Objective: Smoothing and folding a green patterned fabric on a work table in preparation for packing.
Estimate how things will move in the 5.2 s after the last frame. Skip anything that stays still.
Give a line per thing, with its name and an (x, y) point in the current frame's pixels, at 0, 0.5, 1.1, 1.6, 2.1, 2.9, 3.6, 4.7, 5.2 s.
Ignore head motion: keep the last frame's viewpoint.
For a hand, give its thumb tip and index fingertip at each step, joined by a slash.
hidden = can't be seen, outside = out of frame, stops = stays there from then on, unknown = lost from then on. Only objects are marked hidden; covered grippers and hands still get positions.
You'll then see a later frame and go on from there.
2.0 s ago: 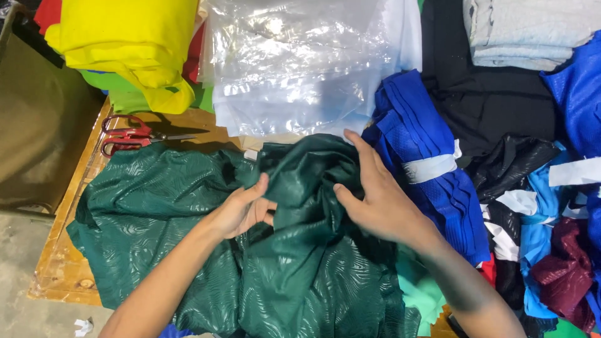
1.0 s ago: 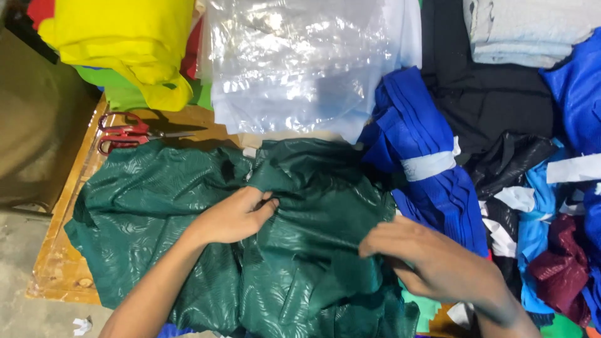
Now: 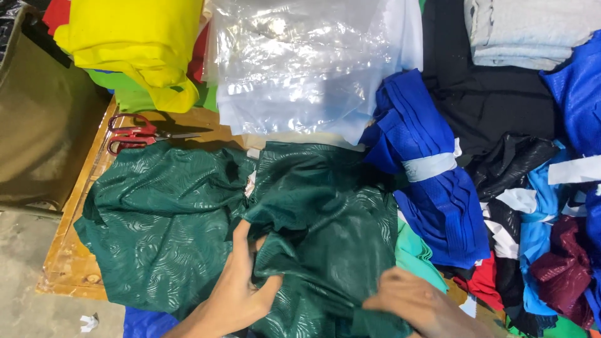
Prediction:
dark green patterned fabric piece: (315, 282) (316, 297) (314, 256) (320, 244) stops
left hand: (279, 267)/(263, 221) outside/(275, 285) (286, 277)/(297, 211) (270, 210)/(281, 176) (253, 184)/(260, 172) (256, 174)/(266, 175) (260, 178)/(278, 176) (298, 218)/(302, 218) (315, 264)/(329, 214)
right hand: outside/(362, 310) outside (321, 192)/(312, 160) (354, 165)/(354, 159) (366, 178)/(369, 154) (359, 173)/(348, 162) (356, 188)/(354, 173) (315, 295)/(312, 261) (328, 335)/outside

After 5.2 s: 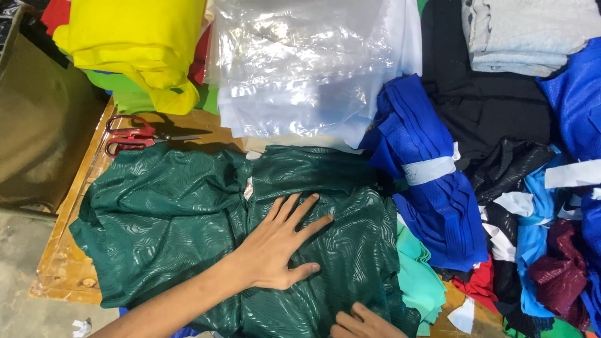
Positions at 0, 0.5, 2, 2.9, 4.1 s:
dark green patterned fabric piece: (160, 225) (160, 225) (160, 225) (160, 225) (185, 223)
left hand: (318, 267)/(332, 217) (318, 239)/(323, 204) (296, 190)/(302, 155) (293, 187)/(301, 173) (191, 132)/(196, 119)
right hand: outside (330, 335)/(329, 336) (339, 188)/(372, 188) (326, 200)/(347, 168) (327, 202)/(333, 178)

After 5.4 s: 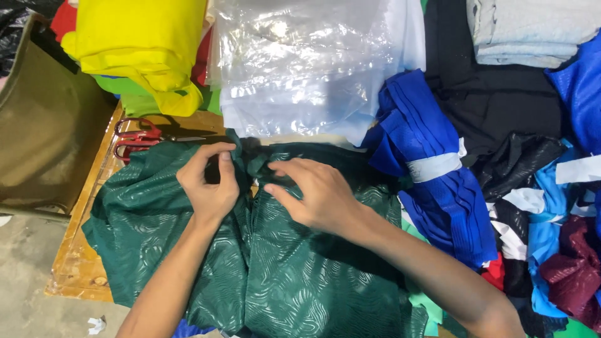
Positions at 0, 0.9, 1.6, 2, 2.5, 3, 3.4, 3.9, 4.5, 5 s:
dark green patterned fabric piece: (174, 221) (246, 207) (309, 280) (325, 252) (317, 229) (306, 242) (296, 261) (315, 323) (315, 285) (319, 247)
left hand: (222, 151)/(235, 149) (218, 165)/(233, 161) (207, 185)/(233, 163) (267, 186)/(270, 179) (279, 226)/(271, 227) (278, 199)/(282, 212) (272, 200)/(278, 209) (277, 214)/(288, 219) (275, 258)/(307, 241) (277, 183)/(283, 194)
right hand: (270, 189)/(271, 169) (319, 163)/(305, 144) (419, 286)/(414, 293) (391, 166)/(372, 147) (398, 146)/(384, 123) (347, 180)/(332, 161) (312, 240)/(289, 215) (339, 332)/(319, 329) (324, 232)/(311, 232) (376, 166)/(357, 161)

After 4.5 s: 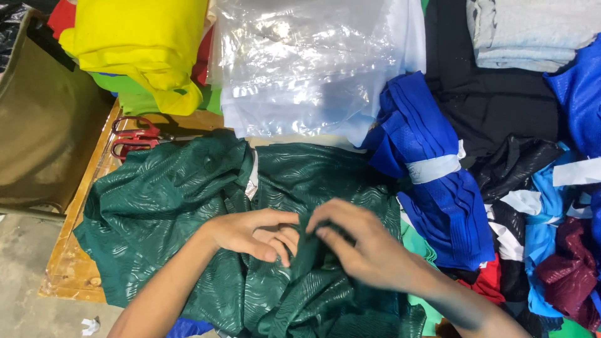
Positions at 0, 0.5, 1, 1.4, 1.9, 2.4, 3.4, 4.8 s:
dark green patterned fabric piece: (315, 286) (318, 249) (319, 247) (319, 248) (317, 245) (318, 244) (320, 245) (322, 247)
left hand: (276, 260)/(307, 242) (277, 185)/(283, 195) (277, 186)/(281, 177) (279, 181)/(282, 174) (255, 177)/(269, 189) (251, 156)/(268, 166) (307, 219)/(319, 188) (316, 242)/(334, 196)
right hand: (324, 234)/(311, 233) (376, 168)/(358, 163) (376, 172)/(360, 165) (367, 174)/(364, 177) (371, 178)/(367, 175) (366, 194)/(369, 162) (344, 242)/(354, 243) (354, 260)/(366, 255)

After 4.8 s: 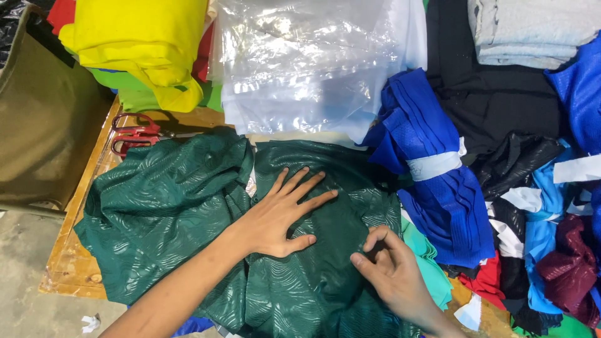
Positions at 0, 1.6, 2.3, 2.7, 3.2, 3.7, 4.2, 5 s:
left hand: (318, 238)/(336, 193) (312, 237)/(334, 191) (310, 235)/(333, 189) (309, 235)/(332, 188) (298, 203)/(308, 163) (293, 202)/(309, 162) (303, 209)/(309, 170) (303, 209)/(309, 172)
right hand: (355, 256)/(368, 252) (380, 332)/(361, 296) unknown

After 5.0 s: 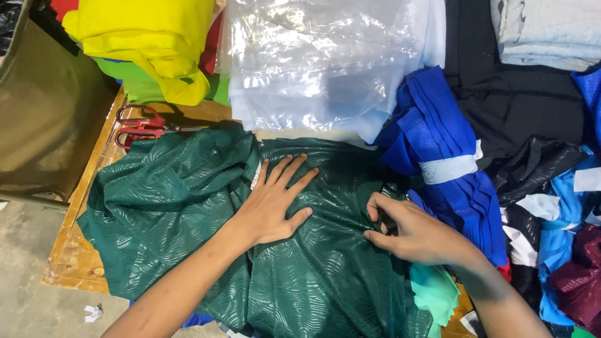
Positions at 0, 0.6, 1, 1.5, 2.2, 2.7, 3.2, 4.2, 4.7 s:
dark green patterned fabric piece: (169, 212) (169, 212) (169, 212) (169, 212) (166, 219) (167, 220) (166, 220) (198, 209) (218, 208)
left hand: (309, 210)/(317, 171) (309, 209)/(317, 169) (310, 211)/(318, 168) (299, 199)/(310, 163) (223, 163)/(225, 142) (239, 153)/(245, 140) (254, 163)/(261, 153) (237, 178)/(248, 142) (217, 166)/(226, 134)
right hand: (371, 235)/(376, 224) (384, 238)/(391, 220) (340, 215)/(351, 171) (338, 217)/(352, 166) (338, 215)/(350, 167) (337, 213)/(350, 167) (338, 218)/(349, 178) (317, 163)/(306, 161) (343, 161)/(335, 155)

